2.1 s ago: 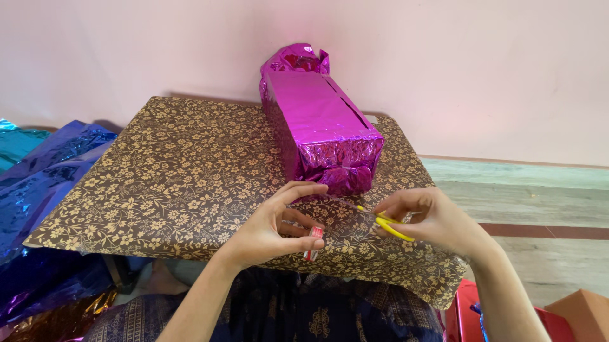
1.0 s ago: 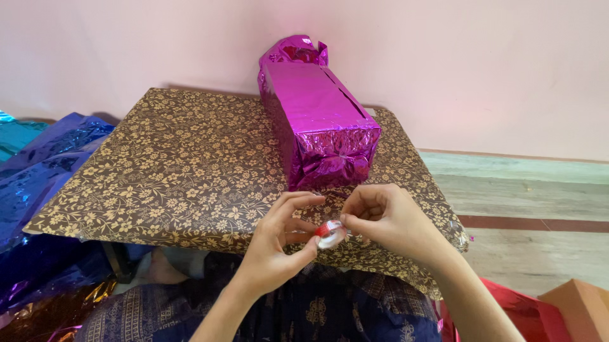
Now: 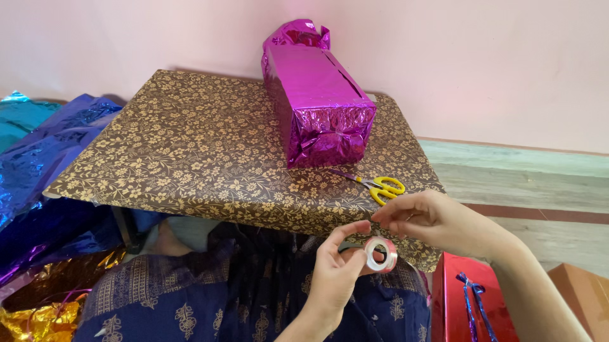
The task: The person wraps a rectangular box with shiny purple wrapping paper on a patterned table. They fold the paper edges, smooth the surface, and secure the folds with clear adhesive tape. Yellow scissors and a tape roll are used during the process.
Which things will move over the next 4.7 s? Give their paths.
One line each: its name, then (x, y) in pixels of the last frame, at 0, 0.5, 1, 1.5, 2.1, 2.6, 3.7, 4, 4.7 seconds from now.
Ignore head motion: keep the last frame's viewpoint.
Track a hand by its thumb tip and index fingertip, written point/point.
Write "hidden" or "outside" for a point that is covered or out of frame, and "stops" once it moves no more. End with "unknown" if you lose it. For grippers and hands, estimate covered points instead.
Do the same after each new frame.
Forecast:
clear tape roll with red and white core: (380, 255) (372, 253) (389, 249) (386, 235) (379, 234) stops
left hand: (368, 250)/(369, 225) (369, 245)/(371, 221) (384, 245)/(392, 262) (379, 237)/(390, 257) (339, 220)/(365, 249) (306, 197)/(335, 219) (326, 199)/(332, 193) (310, 180)/(300, 151) (314, 146)/(310, 139)
right hand: (390, 229)/(371, 221) (384, 232)/(367, 227) (388, 230)/(386, 228) (387, 213)/(387, 210) (384, 199)/(381, 192) (343, 225)/(332, 208) (338, 198)/(340, 196) (347, 171)/(349, 166) (329, 149)/(333, 141)

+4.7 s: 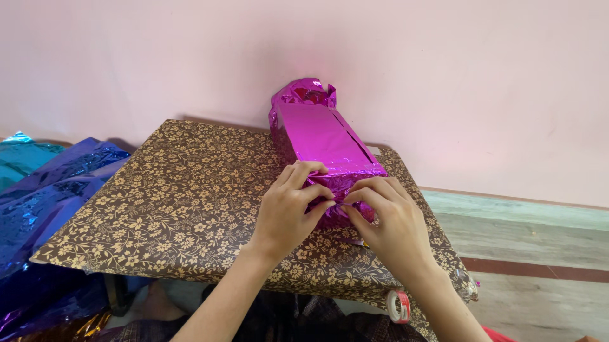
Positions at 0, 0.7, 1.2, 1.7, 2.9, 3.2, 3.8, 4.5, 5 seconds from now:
left hand: (330, 205)/(326, 198) (328, 199)/(328, 193) (327, 199)/(327, 196) (327, 200)/(327, 194) (334, 200)/(334, 172) (334, 199)/(334, 172) (321, 195)/(333, 172) (323, 189)/(327, 170) (320, 203)/(321, 169)
right hand: (347, 210)/(351, 202) (339, 201)/(347, 197) (345, 214)/(350, 208) (341, 201)/(347, 196) (341, 193)/(357, 179) (343, 187)/(353, 174) (345, 188)/(358, 177) (345, 188)/(355, 180) (341, 191)/(366, 181)

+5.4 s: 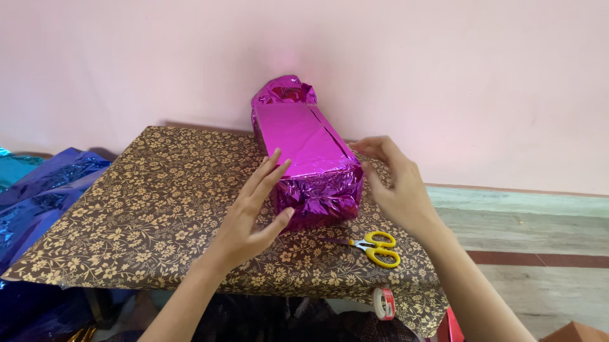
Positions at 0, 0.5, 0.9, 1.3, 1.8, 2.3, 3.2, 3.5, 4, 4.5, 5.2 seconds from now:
box wrapped in shiny purple paper: (304, 154) (302, 157) (295, 158) (289, 153) (282, 118) (275, 132) (277, 121) (276, 145) (282, 164) (291, 173) (283, 175)
left hand: (295, 215)/(288, 161) (272, 212)/(261, 164) (236, 178)/(240, 171) (240, 174)/(254, 170) (246, 189)/(242, 170) (244, 169)/(225, 138) (291, 187)/(218, 63) (263, 206)/(265, 74) (235, 182)/(301, 133) (246, 154)/(262, 138) (239, 150)/(243, 134)
right hand: (358, 167)/(358, 146) (345, 209)/(342, 184) (352, 179)/(337, 185) (342, 179)/(329, 179) (314, 214)/(317, 176) (319, 189)/(322, 155) (302, 179)/(343, 149) (343, 183)/(336, 170) (344, 207)/(326, 206) (323, 213)/(314, 208) (335, 264)/(328, 257)

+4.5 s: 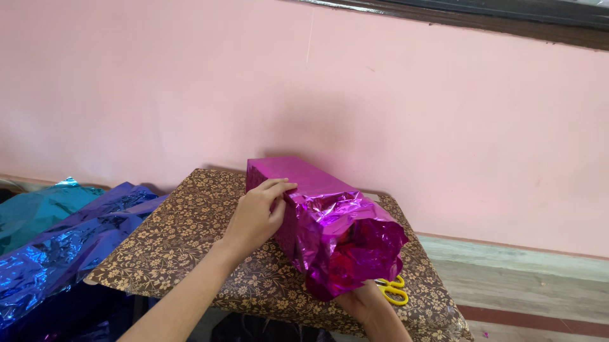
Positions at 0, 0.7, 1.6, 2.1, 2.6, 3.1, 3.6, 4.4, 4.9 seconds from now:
box wrapped in shiny purple paper: (314, 215) (307, 216) (299, 212) (302, 213) (302, 212) (306, 212) (307, 217) (308, 214) (311, 210)
left hand: (281, 197)/(294, 185) (276, 194)/(278, 181) (268, 242)/(254, 202) (309, 255)/(320, 204) (311, 234)/(321, 215) (296, 232)/(311, 207) (258, 264)/(265, 227) (268, 225)/(280, 195) (285, 234)/(288, 200)
right hand: (339, 253)/(331, 248) (348, 300)/(342, 294) (344, 249)/(339, 227) (344, 261)/(355, 239) (348, 273)/(351, 256) (350, 272)/(353, 256) (360, 261)/(352, 248) (339, 242)/(343, 220) (346, 238)/(341, 220)

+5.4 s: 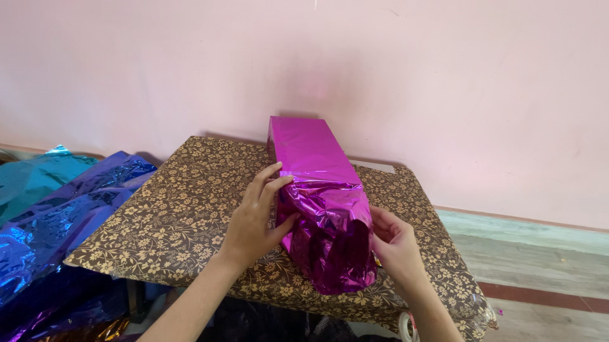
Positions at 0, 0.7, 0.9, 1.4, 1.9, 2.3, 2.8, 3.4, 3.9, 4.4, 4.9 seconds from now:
left hand: (298, 216)/(287, 176) (297, 214)/(286, 171) (305, 239)/(268, 182) (288, 250)/(282, 207) (281, 275)/(275, 230) (265, 277)/(273, 233) (273, 286)/(269, 252) (266, 187)/(277, 172) (328, 173)/(331, 168) (245, 158)/(259, 152) (277, 217)/(285, 211)
right hand: (358, 228)/(359, 206) (366, 211)/(361, 203) (372, 230)/(374, 204) (392, 237)/(377, 236) (316, 266)/(313, 247) (297, 249)/(295, 233) (312, 261)/(310, 247) (363, 240)/(414, 210) (372, 239)/(380, 246) (416, 225)/(395, 224) (378, 209)/(366, 203)

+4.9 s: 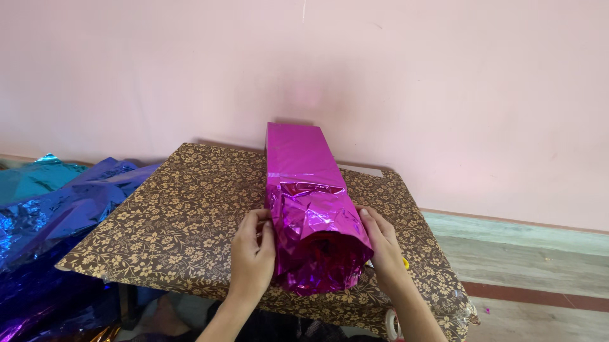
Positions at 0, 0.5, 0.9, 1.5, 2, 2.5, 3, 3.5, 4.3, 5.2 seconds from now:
box wrapped in shiny purple paper: (306, 190) (309, 188) (308, 187) (308, 183) (307, 181) (308, 183) (308, 182) stops
left hand: (268, 221)/(277, 215) (279, 216)/(275, 210) (278, 209)/(290, 176) (283, 209)/(292, 175) (289, 208)/(296, 186) (285, 222)/(295, 205) (289, 231)/(296, 226) (290, 283)/(293, 224) (289, 243)/(298, 227) (298, 247)/(298, 226)
right hand: (368, 212)/(357, 207) (359, 219)/(347, 212) (339, 229)/(340, 212) (342, 215)/(351, 179) (325, 219)/(330, 196) (332, 222)/(325, 203) (335, 240)/(324, 220) (320, 267)/(319, 221) (324, 239)/(323, 227) (324, 233)/(324, 230)

